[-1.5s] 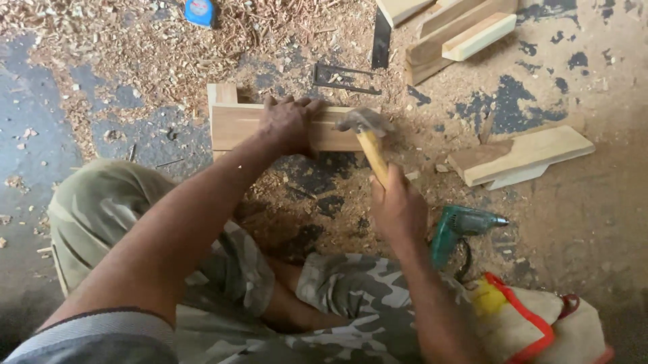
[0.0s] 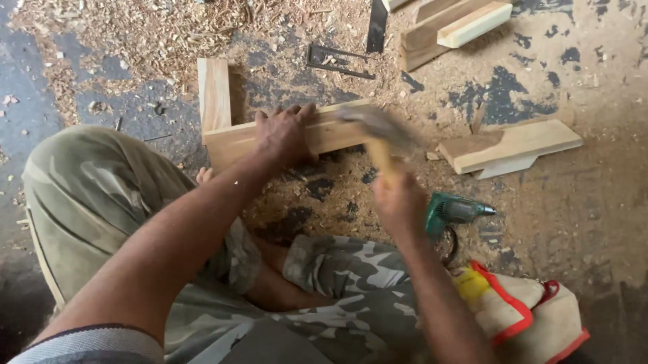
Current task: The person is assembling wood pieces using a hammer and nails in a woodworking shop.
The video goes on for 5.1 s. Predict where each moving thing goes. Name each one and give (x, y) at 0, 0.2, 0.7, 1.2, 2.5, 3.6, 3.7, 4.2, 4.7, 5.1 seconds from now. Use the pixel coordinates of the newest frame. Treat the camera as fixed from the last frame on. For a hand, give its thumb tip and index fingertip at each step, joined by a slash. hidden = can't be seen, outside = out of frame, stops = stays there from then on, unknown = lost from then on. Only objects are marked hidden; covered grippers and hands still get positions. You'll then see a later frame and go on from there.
claw hammer with wooden handle: (387, 172) (388, 165) (411, 154) (428, 154) (415, 166) (366, 163) (384, 192) (353, 259) (345, 272) (345, 272)
wooden board with attached handle: (289, 135) (289, 139) (291, 136) (288, 137) (294, 122) (318, 112) (325, 109) (358, 102) (338, 117) (314, 109)
left hand: (318, 166)/(314, 104) (317, 169)/(312, 104) (315, 168)/(311, 105) (317, 168)/(313, 112) (327, 154)/(331, 99) (297, 153)/(290, 102) (297, 152)/(293, 95) (323, 147)/(343, 134) (258, 203)/(373, 180) (240, 163)/(341, 131)
right hand: (379, 174)/(384, 173) (377, 174)/(387, 160) (389, 165)/(402, 156) (397, 160)/(407, 157) (403, 181)/(418, 171) (360, 185)/(381, 159) (368, 199)/(381, 194) (347, 224)/(364, 211) (371, 252)/(348, 205) (378, 215)/(369, 193)

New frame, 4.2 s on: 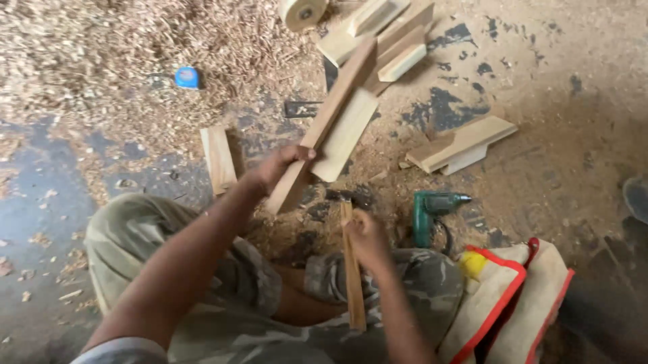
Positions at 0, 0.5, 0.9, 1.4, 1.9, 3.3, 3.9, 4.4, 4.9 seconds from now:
claw hammer with wooden handle: (350, 253) (346, 251) (346, 251) (346, 251) (346, 251) (339, 243) (353, 222) (344, 163) (370, 170)
wooden board with attached handle: (329, 126) (301, 123) (284, 122) (297, 128) (279, 149) (281, 141) stops
thin metal nail punch: hidden hidden hidden hidden (330, 193) (304, 141) (306, 148) (307, 152) (306, 143)
left hand: (310, 156)/(322, 150) (278, 169)/(351, 150) (262, 147)/(322, 130) (297, 160)/(290, 109) (285, 179)/(292, 137) (305, 142)/(307, 139) (304, 154)/(307, 146) (303, 170)/(307, 148) (315, 170)/(322, 163)
right hand: (340, 223)/(351, 214) (358, 182)/(338, 165) (360, 183)/(351, 173) (301, 211)/(301, 203) (328, 201)/(328, 196) (329, 235)/(334, 227) (343, 223)/(354, 202) (339, 184)/(352, 154) (363, 180)/(386, 159)

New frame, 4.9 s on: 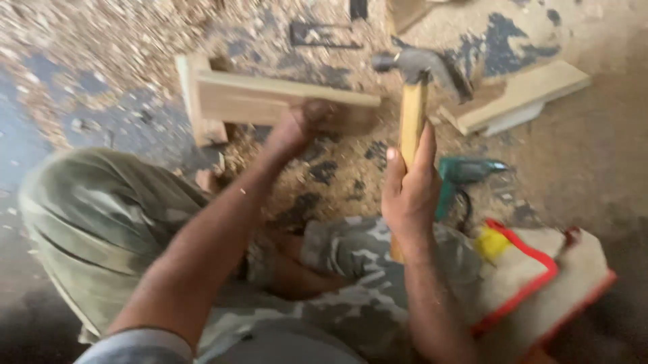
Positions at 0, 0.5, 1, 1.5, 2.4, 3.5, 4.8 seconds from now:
claw hammer with wooden handle: (409, 147) (376, 209) (373, 195) (390, 126) (380, 97) (347, 225) (362, 194)
wooden board with attached handle: (288, 102) (288, 102) (288, 102) (288, 102) (288, 102) (312, 82) (329, 76)
thin metal nail punch: (317, 82) (315, 69) (325, 71) (327, 76) hidden hidden (315, 72)
left hand: (329, 118)/(338, 109) (313, 71)/(321, 74) (323, 67)/(327, 71) (324, 74)/(327, 71) (325, 79)/(325, 75) (253, 54)/(257, 56) (310, 73)/(317, 70)
right hand: (394, 150)/(430, 123) (362, 197)/(363, 185) (356, 197)/(361, 180) (374, 151)/(395, 127) (371, 132)/(393, 108) (331, 212)/(330, 214) (343, 197)/(352, 185)

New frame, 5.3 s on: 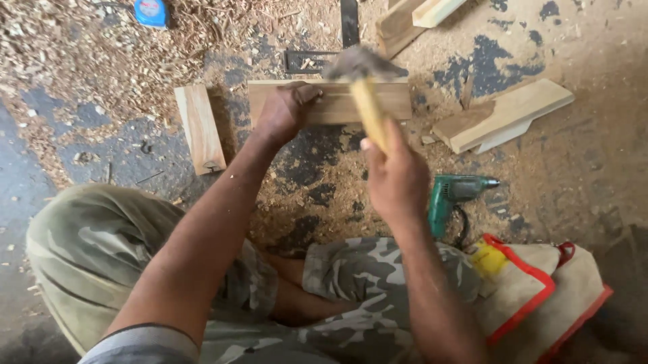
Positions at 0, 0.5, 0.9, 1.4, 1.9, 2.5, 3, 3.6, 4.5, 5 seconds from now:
claw hammer with wooden handle: (377, 131) (390, 163) (365, 227) (370, 198) (370, 139) (364, 232) (340, 249) (342, 250) stops
wooden board with attached handle: (329, 102) (329, 102) (329, 102) (329, 102) (329, 102) (329, 102) (329, 102) (327, 76) (329, 137) (329, 137)
thin metal nail punch: (318, 93) (313, 88) (309, 84) (313, 89) (317, 95) (304, 123) (294, 147) hidden hidden (316, 113)
left hand: (317, 93)/(321, 101) (305, 77)/(313, 84) (303, 85)/(309, 88) (306, 92)/(312, 89) (311, 97)/(316, 97) (298, 79)/(301, 77) (286, 154)/(289, 152) (261, 87)/(251, 89) (281, 108)/(283, 106) (313, 110)/(316, 109)
right hand: (366, 140)/(383, 113) (381, 170)/(400, 150) (360, 214)/(358, 211) (360, 188)/(367, 174) (362, 146)/(377, 124) (354, 211)/(357, 215) (324, 229)/(333, 228) (313, 84)/(313, 86) (571, 124)/(554, 126) (336, 226)/(346, 205)

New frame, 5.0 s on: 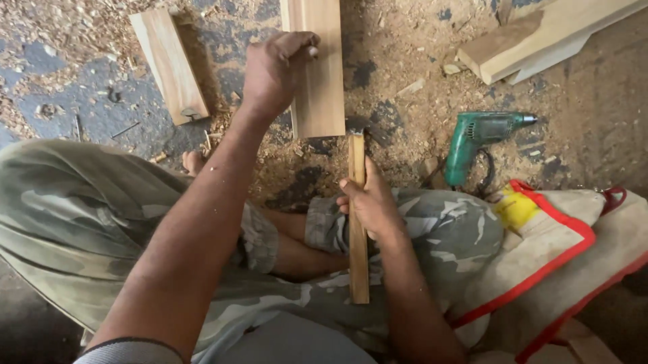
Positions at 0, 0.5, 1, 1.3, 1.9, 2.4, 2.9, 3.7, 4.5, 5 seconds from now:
claw hammer with wooden handle: (357, 207) (358, 199) (400, 107) (380, 85) (410, 135) (378, 165) (378, 165) (374, 167) (367, 165) (376, 115)
wooden board with attached handle: (314, 56) (314, 56) (314, 56) (314, 56) (314, 56) (295, 31) (262, 12) (261, 27) stops
thin metal nail punch: (312, 45) (312, 42) (317, 42) (318, 40) hidden hidden (288, 79) (296, 14) stops
left hand: (307, 42)/(312, 40) (312, 40)/(312, 37) (317, 43)/(320, 37) (315, 39)/(317, 38) (300, 33)/(308, 32) (281, 40)/(285, 44) (281, 78)/(292, 79) (289, 3)/(294, 2) (292, 11)/(294, 13) (295, 12)/(298, 8)
right hand: (344, 180)/(355, 158) (343, 177)/(359, 152) (388, 119)/(421, 86) (368, 94)/(387, 52) (400, 118)/(423, 80) (322, 121)/(357, 92) (348, 9)/outside (363, 149)/(398, 128) (355, 153)/(367, 135) (362, 129)/(391, 84)

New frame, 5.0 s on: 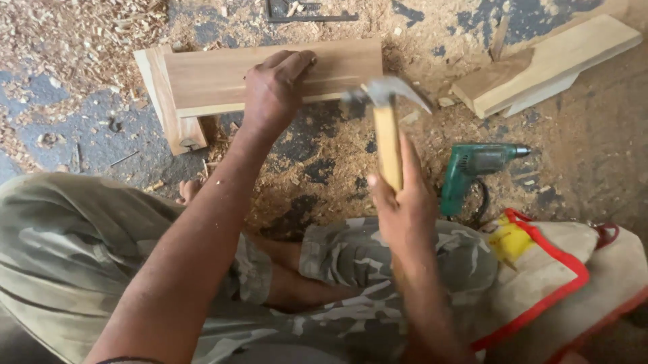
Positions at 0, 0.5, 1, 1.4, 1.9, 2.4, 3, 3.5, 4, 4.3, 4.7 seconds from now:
claw hammer with wooden handle: (392, 172) (365, 118) (384, 133) (390, 141) (403, 109) (386, 148) (379, 229) (353, 155) (333, 126) (282, 97) (396, 210)
wooden board with attached handle: (273, 77) (273, 77) (273, 77) (273, 77) (273, 77) (273, 77) (273, 77) (271, 82) (255, 77) (255, 67) (256, 72)
thin metal nail punch: (312, 62) (305, 63) (307, 66) (308, 68) (310, 68) hidden hidden (276, 156) stops
left hand: (309, 59)/(312, 55) (301, 63)/(308, 63) (311, 68)/(315, 64) (305, 66)/(309, 65) (309, 70)/(312, 66) (337, 81)/(334, 74) (286, 130)/(273, 134) (268, 81)/(264, 81) (266, 81)/(262, 79) (272, 81)/(261, 78) (254, 68)/(259, 55)
right hand: (373, 177)/(403, 135) (362, 134)/(368, 94) (368, 147)/(386, 103) (375, 151)/(405, 107) (381, 121)/(419, 80) (388, 152)/(389, 111) (367, 208)/(394, 176) (358, 155)/(364, 119) (350, 125)/(351, 83) (307, 96)/(294, 69) (399, 172)/(415, 152)

